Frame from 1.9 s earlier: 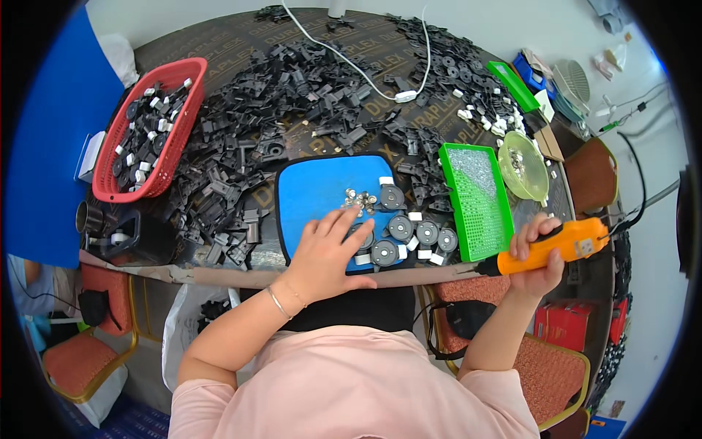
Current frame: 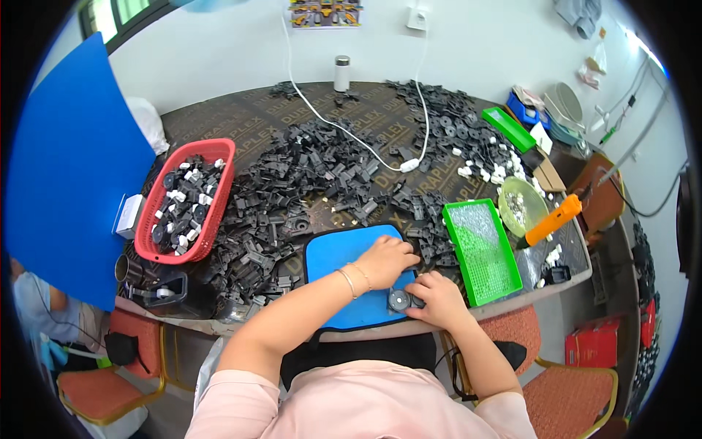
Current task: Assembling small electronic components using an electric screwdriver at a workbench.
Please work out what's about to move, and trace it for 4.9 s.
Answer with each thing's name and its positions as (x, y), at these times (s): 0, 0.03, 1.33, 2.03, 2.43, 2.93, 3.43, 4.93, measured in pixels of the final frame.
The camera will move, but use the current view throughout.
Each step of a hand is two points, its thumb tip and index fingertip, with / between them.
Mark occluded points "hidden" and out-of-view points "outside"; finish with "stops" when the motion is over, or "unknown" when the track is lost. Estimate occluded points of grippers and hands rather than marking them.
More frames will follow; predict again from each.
left hand: (398, 271)/(418, 257) (397, 271)/(416, 257) (282, 309)/(261, 264) (303, 270)/(273, 243) (307, 272)/(278, 248) (308, 265)/(293, 241) (288, 308)/(269, 284) (290, 294)/(278, 279)
right hand: (407, 310)/(408, 289) (410, 310)/(409, 290) (416, 227)/(413, 215) (423, 282)/(421, 270) (426, 280)/(422, 268) (430, 280)/(426, 275) (437, 159)/(444, 144) (417, 200)/(412, 189)

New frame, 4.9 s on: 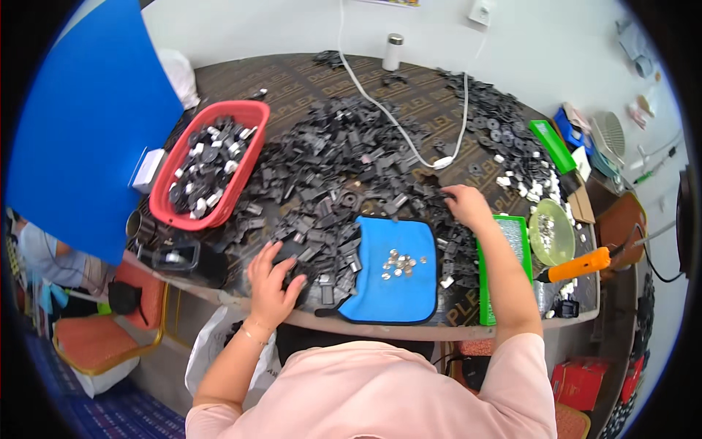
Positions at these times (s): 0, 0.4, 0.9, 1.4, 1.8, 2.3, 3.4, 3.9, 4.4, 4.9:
black plastic bracket: (448, 195) (416, 257) (399, 300) (380, 264) (362, 274) (356, 281) (363, 306) (364, 290) (364, 294) (365, 295)
black plastic housing piece: hidden hidden hidden (359, 249) (358, 261) (352, 276) (359, 304) (358, 289) (359, 293) (361, 295)
small white plastic cap: (446, 282) (446, 282) (446, 282) (446, 282) (446, 282) (446, 282) (441, 278) (436, 287) (430, 296) (384, 298)
left hand: (303, 279)/(293, 261) (334, 241)/(346, 229) (322, 218)/(319, 214) (343, 253)/(339, 241) (347, 268)/(354, 246) (336, 256)/(354, 262) (359, 310)/(366, 299) (359, 297)/(365, 281) (361, 302)/(369, 285) (364, 303)/(373, 283)
right hand: (448, 202)/(445, 190) (419, 265)/(417, 249) (407, 303)/(402, 287) (393, 271)/(394, 260) (375, 280)/(374, 265) (368, 283)/(367, 270) (447, 287)/(445, 278) (413, 297)/(413, 285) (426, 303)/(432, 287) (385, 305)/(388, 288)

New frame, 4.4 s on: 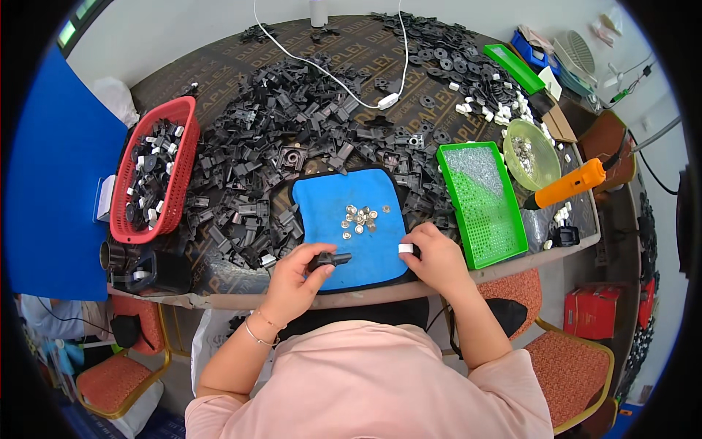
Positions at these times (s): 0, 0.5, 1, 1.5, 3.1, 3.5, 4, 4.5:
black plastic bracket: (329, 260) (330, 262) (346, 256) (362, 251) (370, 257) stops
black plastic housing piece: (324, 260) (327, 262) (344, 255) (360, 248) hidden hidden hidden hidden
black plastic bracket: hidden hidden hidden hidden (338, 245) (334, 249) (335, 257) (322, 261)
small white plastic cap: (406, 248) (352, 260) (362, 262) (372, 265) (385, 269) stops
left hand: (328, 270)/(332, 250) (330, 270)/(333, 246) (355, 270)/(364, 255) (324, 243)/(311, 206) (331, 258)/(321, 219) (327, 262)/(317, 232) (331, 270)/(323, 246) (317, 270)/(318, 250)
right hand: (404, 256)/(407, 237) (357, 267)/(357, 248) (362, 267)/(363, 254) (376, 270)/(379, 257) (351, 254)/(342, 234) (345, 258)/(344, 235) (348, 259)/(345, 243) (339, 264)/(337, 250)

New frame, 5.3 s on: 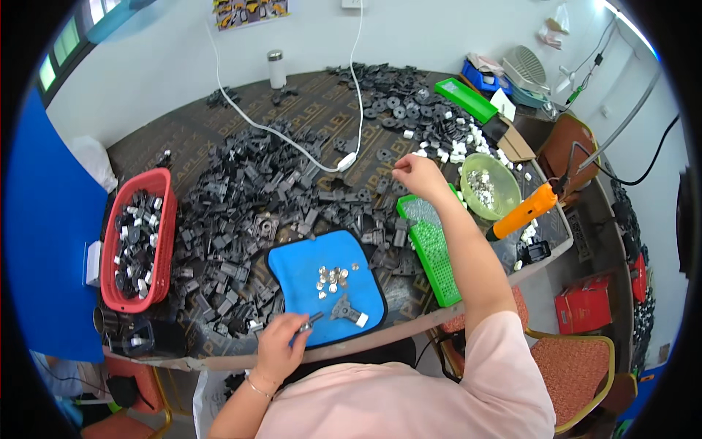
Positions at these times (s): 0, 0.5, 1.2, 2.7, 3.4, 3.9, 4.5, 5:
black plastic bracket: (309, 323) (310, 331) (311, 328) (279, 321) (305, 321) (306, 324) (308, 326) (330, 332)
small white plastic cap: hidden hidden hidden (329, 254) hidden hidden (327, 329) (344, 332)
left hand: (306, 331)/(304, 319) (311, 345)/(308, 330) (311, 340)/(308, 330) (281, 326)/(275, 311) (308, 328)/(308, 312) (311, 324)/(318, 313) (314, 329)/(297, 316) (335, 344)/(317, 321)
right hand: (396, 175)/(400, 169) (450, 157)/(470, 151) (433, 148)/(442, 138) (335, 263)/(328, 252) (332, 307)/(319, 299) (344, 304)/(333, 294) (375, 229)/(373, 209) (366, 320)/(351, 290)

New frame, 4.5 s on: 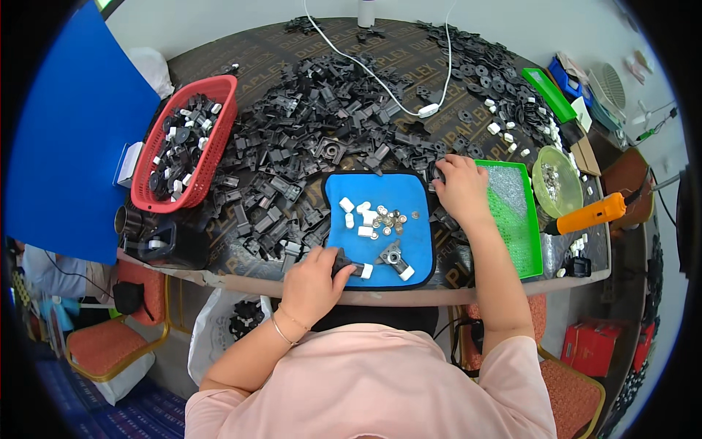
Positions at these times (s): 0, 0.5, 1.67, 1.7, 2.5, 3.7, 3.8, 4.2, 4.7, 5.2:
black plastic bracket: (346, 264) (366, 277) stops
black plastic bracket: hidden hidden (280, 206) (283, 204) (305, 247) (338, 238) (336, 237) (340, 244) (330, 249) (332, 238)
small white plastic cap: (366, 271) (383, 280) stops
left hand: (351, 269)/(337, 251) (368, 291)/(357, 261) (276, 211)/(283, 187) (278, 212)/(285, 190) (328, 277)/(305, 219) (346, 262)/(336, 226) (341, 255)/(332, 227) (341, 259)/(340, 234) (329, 259)/(329, 240) (331, 248)/(330, 226)
right hand: (438, 184)/(441, 163) (407, 274)/(400, 238) (444, 146)/(440, 139) (447, 148)/(442, 141) (455, 147)/(452, 134) (348, 239)/(346, 222) (350, 238)/(348, 219) (358, 241)/(358, 231) (448, 190)/(444, 171) (460, 195)/(448, 186)

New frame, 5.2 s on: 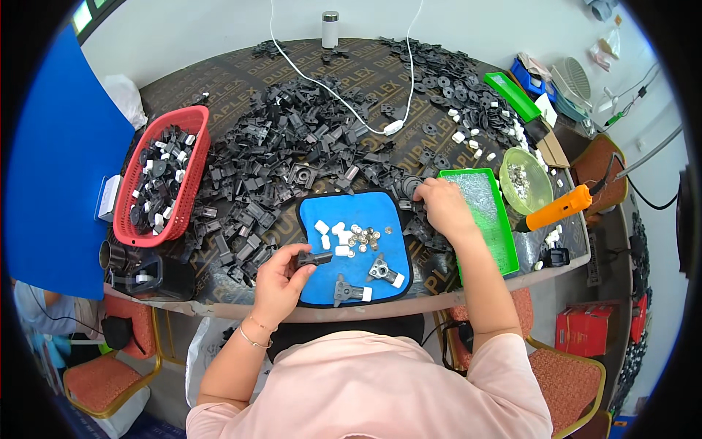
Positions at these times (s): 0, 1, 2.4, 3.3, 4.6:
black plastic bracket: (313, 259) (300, 272) (327, 259) (327, 259) hidden
black plastic bracket: hidden hidden hidden (259, 258) (322, 252)
small white plastic cap: (342, 250) (335, 266) (346, 264) stops
left hand: (313, 269)/(309, 249) (304, 279)/(305, 258) (298, 248)/(287, 230) (247, 286)/(247, 252) (305, 267)/(305, 243)
right hand: (431, 206)/(420, 198) (339, 262)/(329, 257) (374, 222)/(362, 207) (423, 176)/(419, 166) (344, 234)/(341, 224)

